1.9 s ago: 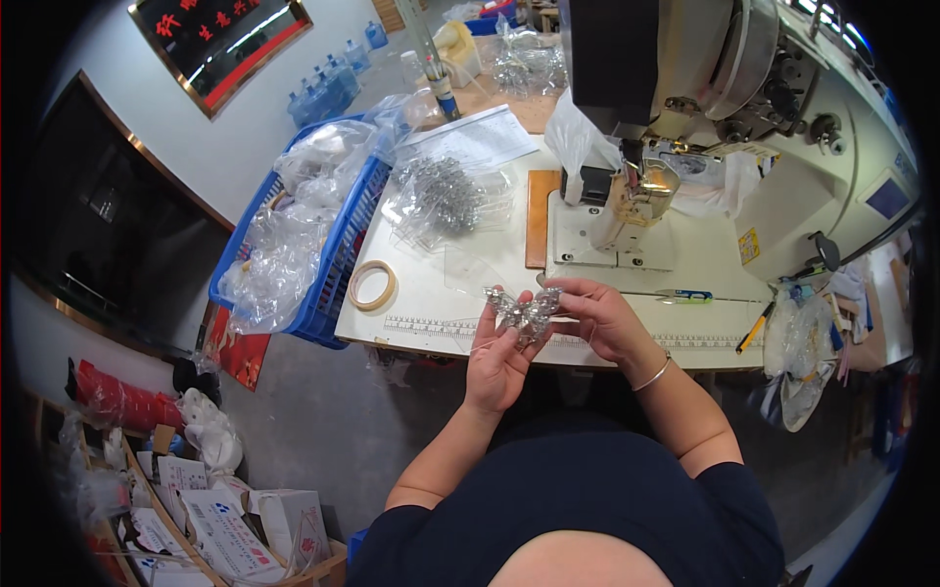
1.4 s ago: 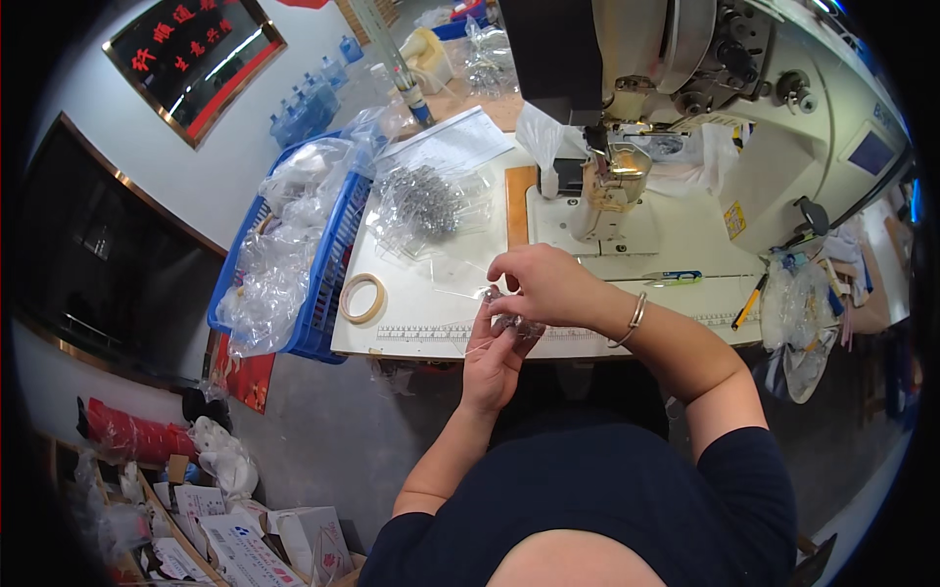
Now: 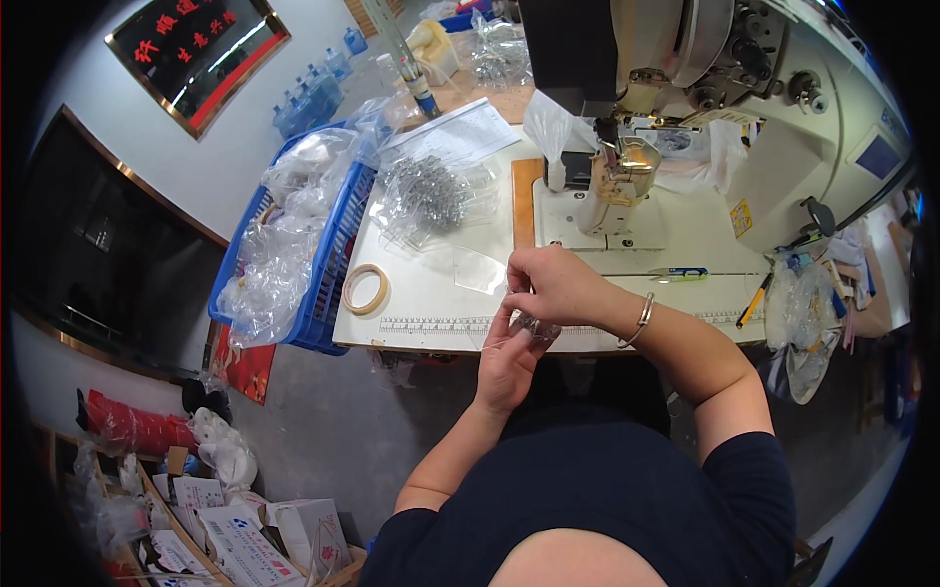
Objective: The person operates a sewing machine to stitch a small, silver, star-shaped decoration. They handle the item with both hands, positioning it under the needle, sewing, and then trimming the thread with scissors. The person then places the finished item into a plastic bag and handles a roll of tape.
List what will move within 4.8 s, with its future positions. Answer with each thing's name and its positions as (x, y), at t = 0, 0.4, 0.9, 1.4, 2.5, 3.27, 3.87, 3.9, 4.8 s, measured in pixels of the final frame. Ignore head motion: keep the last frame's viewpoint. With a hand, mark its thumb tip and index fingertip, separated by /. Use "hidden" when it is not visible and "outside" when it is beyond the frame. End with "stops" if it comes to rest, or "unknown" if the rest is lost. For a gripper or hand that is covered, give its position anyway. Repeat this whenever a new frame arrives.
left hand: (524, 329)/(522, 291) (515, 324)/(499, 289) (524, 327)/(505, 290) (526, 330)/(510, 293) (509, 324)/(503, 306) (512, 326)/(526, 304) stops
right hand: (510, 302)/(524, 289) (532, 254)/(552, 265) (553, 286)/(548, 284) (515, 307)/(523, 293) (570, 289)/(556, 286) (520, 299)/(527, 293) (522, 300)/(531, 294) (521, 300)/(530, 294) (533, 310)/(535, 244)

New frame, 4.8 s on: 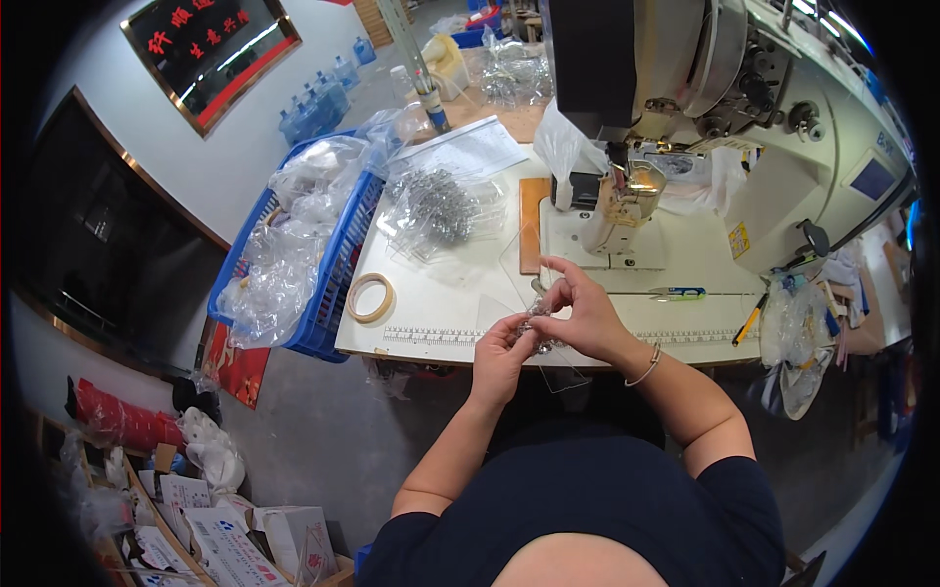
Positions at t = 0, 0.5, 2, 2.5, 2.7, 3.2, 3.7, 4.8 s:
silver butterfly decoration on clear strap: (540, 323) (556, 358) (582, 370) (589, 339) (617, 306) (616, 246) (614, 196) (620, 189)
left hand: (533, 331)/(533, 316) (541, 347)/(551, 331) (570, 366)/(567, 337) (581, 332)/(568, 291) (620, 340)/(619, 274) (603, 244)/(599, 228) (600, 187)/(604, 184) (607, 184)/(608, 162)
right hand: (538, 324)/(542, 261) (574, 325)/(556, 308) (585, 362)/(573, 338) (599, 323)/(607, 314) (638, 288)/(646, 286) (635, 233)/(643, 235) (631, 189)/(640, 195) (634, 169)/(639, 169)

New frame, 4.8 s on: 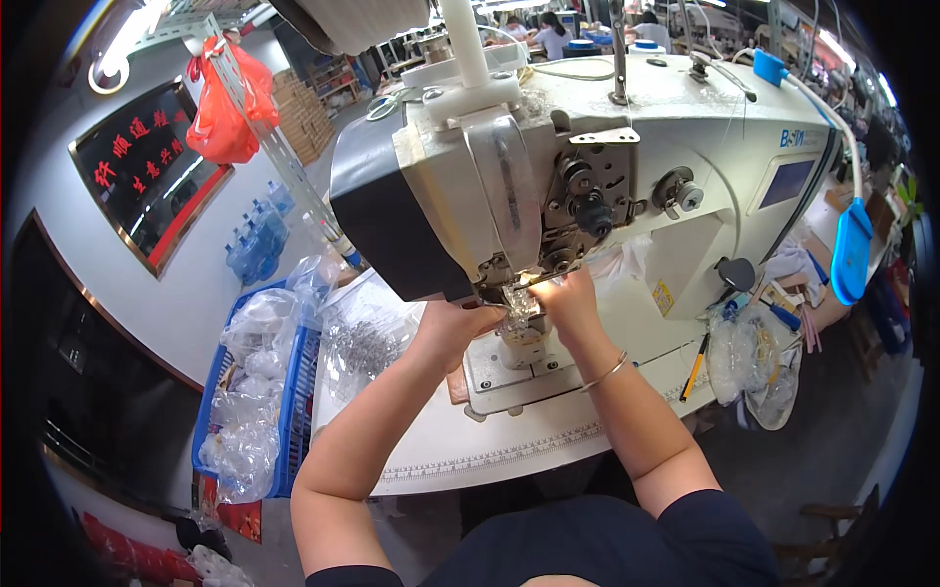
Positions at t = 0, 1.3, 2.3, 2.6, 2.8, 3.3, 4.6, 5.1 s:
silver butterfly decoration on clear strap: (519, 307) (517, 314) (516, 312) (516, 351) (531, 411) (514, 422) (517, 433) (517, 430)
small green and blue thread snips: (610, 377) (610, 377) (610, 377) (610, 377) (610, 377) (635, 365) (601, 413) (596, 418)
left hand: (501, 312)/(499, 286) (497, 314)/(495, 305) (491, 313)/(489, 291) (499, 370)/(498, 348) (510, 423)/(510, 404) (498, 436)/(494, 418) (502, 449)/(499, 425) (505, 454)/(501, 419)
right hand: (529, 281)/(535, 276) (535, 283)/(537, 272) (531, 278)/(534, 268) (547, 336)/(549, 318) (594, 379)/(591, 348) (629, 375)/(631, 355) (582, 410)/(579, 406) (575, 409)/(569, 414)

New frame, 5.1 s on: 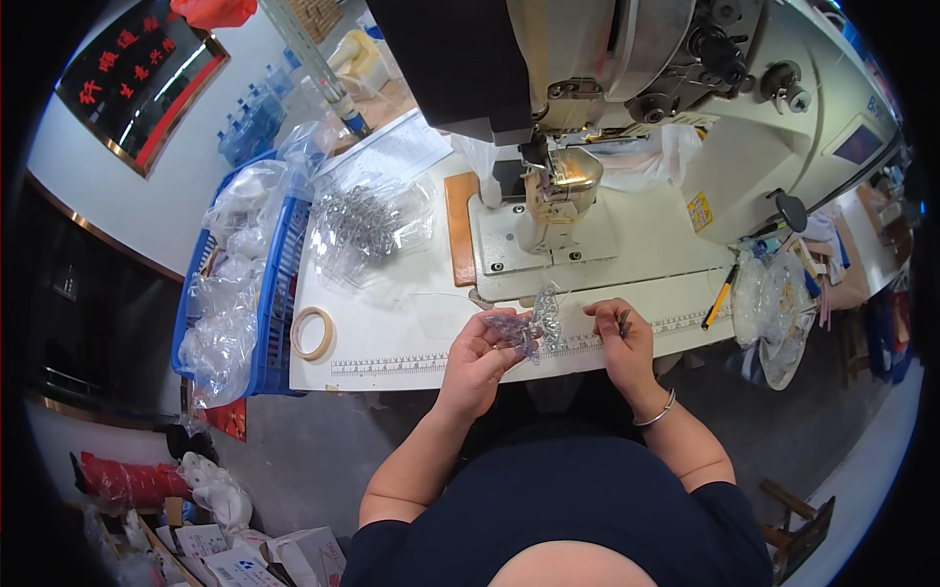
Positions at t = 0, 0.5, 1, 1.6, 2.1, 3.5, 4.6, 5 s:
silver butterfly decoration on clear strap: (532, 326) (562, 324) (548, 326) (536, 325) (529, 335) (523, 335) (543, 346) (542, 346)
small green and blue thread snips: (621, 326) (613, 309) (610, 298) (608, 307) (577, 351) (544, 347) (557, 341) (560, 339)
left hand: (515, 353)/(514, 310) (574, 390)/(547, 316) (518, 341)/(513, 302) (526, 339)/(500, 299) (515, 359)/(528, 366) (510, 340)/(509, 310) (544, 359)/(522, 318) (542, 358)/(522, 316)
right hand: (598, 310)/(589, 316) (591, 294)/(558, 289) (612, 277)/(567, 280) (607, 280)/(574, 277) (581, 361)/(579, 339) (547, 350)/(537, 337) (569, 349)/(561, 334) (572, 347)/(568, 331)

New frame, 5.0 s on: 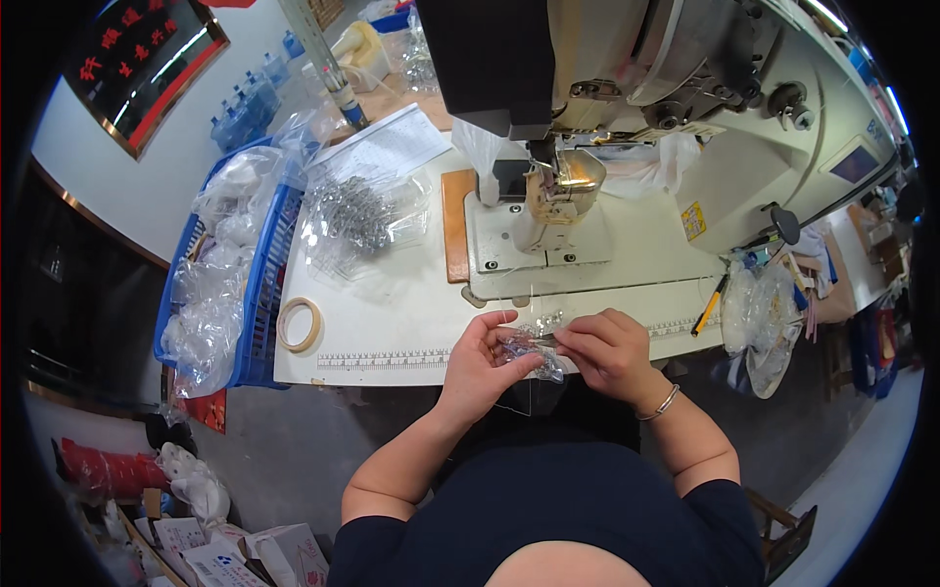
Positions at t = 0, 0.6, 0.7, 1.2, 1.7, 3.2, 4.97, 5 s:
silver butterfly decoration on clear strap: (536, 346) (536, 345) (536, 345) (531, 345) (487, 343) (328, 145) hidden hidden
small green and blue thread snips: (555, 339) (550, 339) (552, 340) (546, 342) (634, 296) stops
bunch of silver decorations on clear plastic: (355, 216) (355, 216) (355, 216) (355, 216) (355, 216) (355, 216) (373, 204) (372, 206)
left hand: (536, 358)/(516, 316) (536, 358)/(514, 315) (537, 358)/(514, 314) (536, 360)/(515, 317) (477, 350)/(472, 325) (370, 220)/(356, 186) (373, 221)/(346, 173) (373, 220)/(346, 170)
right hand: (565, 348)/(564, 332) (567, 352)/(557, 334) (567, 351)/(560, 333) (563, 353)/(554, 335) (583, 316)/(581, 291) (322, 124)/(327, 128) (405, 213)/(404, 229) (403, 209)/(401, 224)

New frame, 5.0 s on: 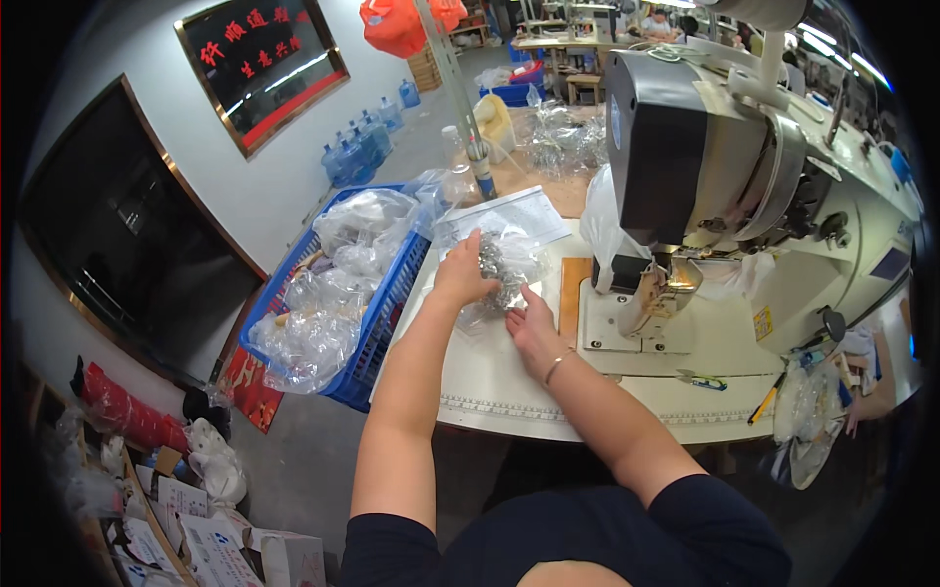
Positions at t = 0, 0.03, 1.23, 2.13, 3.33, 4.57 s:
bunch of silver decorations on clear plastic: (498, 273) (497, 274) (498, 290) (526, 295) (502, 289) hidden
left hand: (495, 287)/(478, 240) (495, 286)/(478, 237) (495, 286)/(504, 278) (501, 306)/(514, 279) (494, 282)/(495, 280) unknown
right hand: (522, 286)/(515, 300) (520, 282)/(513, 295) (553, 290)/(532, 309) (563, 301)/(539, 304) (544, 271)/(520, 297) (491, 189)/(479, 217)

